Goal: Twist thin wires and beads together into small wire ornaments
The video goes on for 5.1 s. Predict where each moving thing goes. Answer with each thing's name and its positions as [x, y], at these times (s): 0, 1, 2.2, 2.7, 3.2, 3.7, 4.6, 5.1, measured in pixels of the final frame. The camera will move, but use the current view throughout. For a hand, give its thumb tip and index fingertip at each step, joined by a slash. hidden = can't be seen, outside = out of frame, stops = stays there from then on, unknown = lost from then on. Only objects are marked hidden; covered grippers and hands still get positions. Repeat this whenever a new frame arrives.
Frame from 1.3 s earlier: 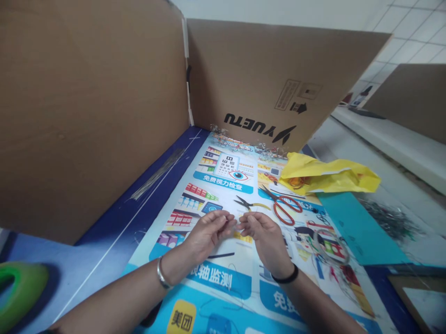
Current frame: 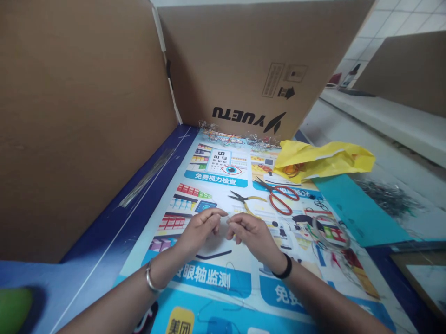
left hand: [219, 216]/[226, 216] [219, 226]/[232, 225] unknown
right hand: [231, 223]/[228, 226] [225, 228]/[229, 233] [229, 230]/[229, 236] [228, 229]/[229, 233] [227, 228]/[230, 236] [233, 218]/[232, 224] [240, 214]/[242, 199] [252, 211]/[248, 209]

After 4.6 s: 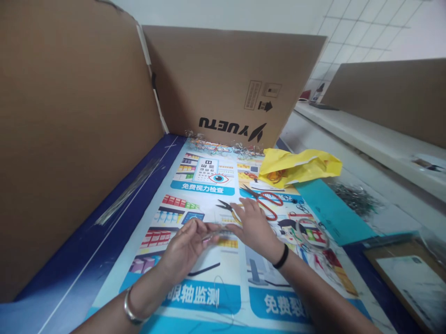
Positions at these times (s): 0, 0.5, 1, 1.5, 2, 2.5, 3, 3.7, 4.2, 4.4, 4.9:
yellow-handled needle-nose pliers: [233, 210] [237, 212] [225, 227] [228, 223] [224, 229] [220, 238] [218, 235] [224, 232] [227, 224] [226, 226] [225, 226]
small thin wire ornament: [215, 231] [212, 223] [211, 224] [212, 228] [206, 224] [204, 231] [204, 232] [207, 233] [209, 229] [211, 235] [202, 225]
left hand: [198, 222]/[203, 233] [200, 227]/[208, 237] [203, 232]/[211, 241] [199, 231]/[209, 243] [199, 222]/[205, 220] [206, 226]/[207, 233] [204, 228]/[207, 229] [206, 226]/[204, 234] [202, 228]/[207, 221] [211, 237]/[210, 225] [198, 221]/[204, 225]
right hand: [228, 223]/[229, 208] [239, 219]/[236, 217] [228, 221]/[226, 231] [228, 219]/[228, 229] [225, 225]/[226, 236] [220, 232]/[222, 243] [220, 233]/[223, 244] [225, 234]/[222, 233] [228, 228]/[229, 228] [228, 230]/[229, 230] [226, 229]/[227, 234]

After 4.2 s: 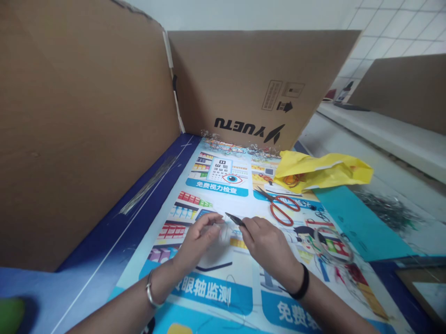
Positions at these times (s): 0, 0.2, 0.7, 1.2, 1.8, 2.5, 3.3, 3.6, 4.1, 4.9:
yellow-handled needle-nose pliers: [241, 224] [240, 226] [238, 226] [236, 227] [253, 215] stops
small thin wire ornament: [223, 227] [225, 233] [217, 223] [209, 220] [226, 224] [234, 227] stops
left hand: [217, 225]/[221, 219] [225, 235]/[224, 223] [213, 218]/[218, 223] [205, 211]/[209, 214] [215, 214]/[218, 217] [233, 222]/[233, 232] [231, 224]/[228, 227] [232, 224]/[228, 227] [230, 224]/[227, 228] [225, 227]/[232, 228]
right hand: [242, 228]/[243, 228] [242, 231]/[242, 230] [240, 229]/[240, 234] [239, 230]/[238, 231] [239, 218]/[235, 218] [239, 222]/[238, 227] [238, 227]/[234, 228] [237, 228]/[235, 229] [238, 227]/[234, 230] [237, 228]/[232, 226]

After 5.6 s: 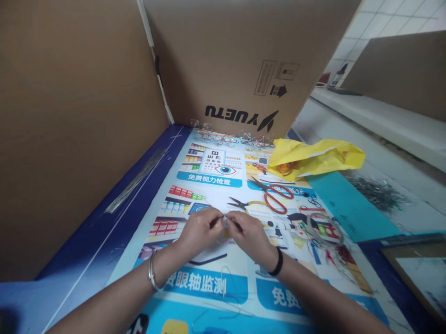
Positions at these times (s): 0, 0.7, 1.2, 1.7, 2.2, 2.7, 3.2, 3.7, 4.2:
yellow-handled needle-nose pliers: [247, 205] [247, 205] [247, 205] [247, 205] [247, 205] [245, 205] [247, 202] [236, 213] [237, 213]
small thin wire ornament: [224, 222] [225, 224] [226, 224] [227, 224] [228, 219] [219, 210] [219, 212] [221, 217] [221, 218]
left hand: [217, 221]/[222, 224] [220, 224]/[220, 231] [221, 224]/[220, 231] [218, 223]/[221, 228] [225, 219]/[222, 226] [215, 206]/[215, 212] [212, 206]/[216, 206] [214, 212]/[221, 209] [222, 212]/[226, 215]
right hand: [231, 221]/[225, 221] [231, 223]/[228, 226] [233, 222]/[229, 227] [236, 222]/[232, 228] [235, 217]/[230, 219] [238, 213]/[241, 199] [243, 204]/[242, 203] [232, 215]/[234, 212] [233, 216]/[235, 212]

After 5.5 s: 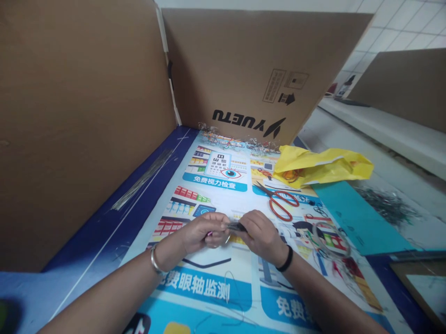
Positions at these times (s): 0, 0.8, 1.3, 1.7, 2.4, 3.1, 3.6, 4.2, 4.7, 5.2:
small thin wire ornament: [226, 231] [226, 225] [226, 225] [229, 224] [227, 224] [230, 225] [227, 223] [227, 222] [225, 228] [220, 231]
left hand: [227, 229]/[224, 230] [229, 219]/[224, 226] [229, 220]/[226, 225] [229, 218]/[225, 231] [222, 217]/[227, 219] [226, 217]/[228, 224] [224, 213]/[226, 219] [228, 213]/[228, 220] [227, 224]/[217, 228] [225, 232]/[218, 232]

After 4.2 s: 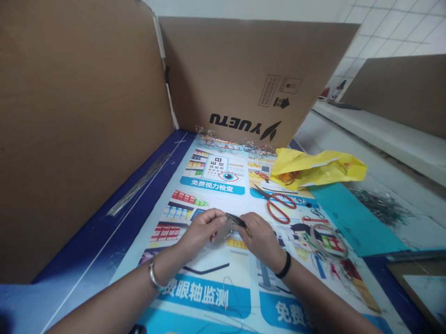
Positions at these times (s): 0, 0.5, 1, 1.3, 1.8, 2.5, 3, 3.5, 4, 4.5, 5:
yellow-handled needle-nose pliers: [241, 224] [241, 230] [240, 236] [239, 234] [239, 227] [239, 225] [239, 224] [239, 225] [238, 224] stops
small thin wire ornament: [225, 226] [223, 233] [218, 236] [224, 235] [225, 227] [225, 228] [225, 227] [224, 225] stops
left hand: [226, 218]/[226, 224] [225, 228]/[215, 233] [223, 237]/[215, 237] [223, 235]/[217, 236] [225, 223]/[220, 231] [221, 219]/[225, 222] [221, 219]/[225, 223] [224, 217]/[225, 223] [224, 218]/[227, 220] [223, 217]/[224, 221] [222, 217]/[223, 216]
right hand: [237, 226]/[238, 223] [235, 232]/[235, 228] [234, 239]/[234, 236] [235, 238]/[237, 236] [234, 230]/[236, 229] [235, 227]/[236, 225] [235, 227]/[235, 226] [235, 226]/[238, 230] [233, 226]/[236, 228] stops

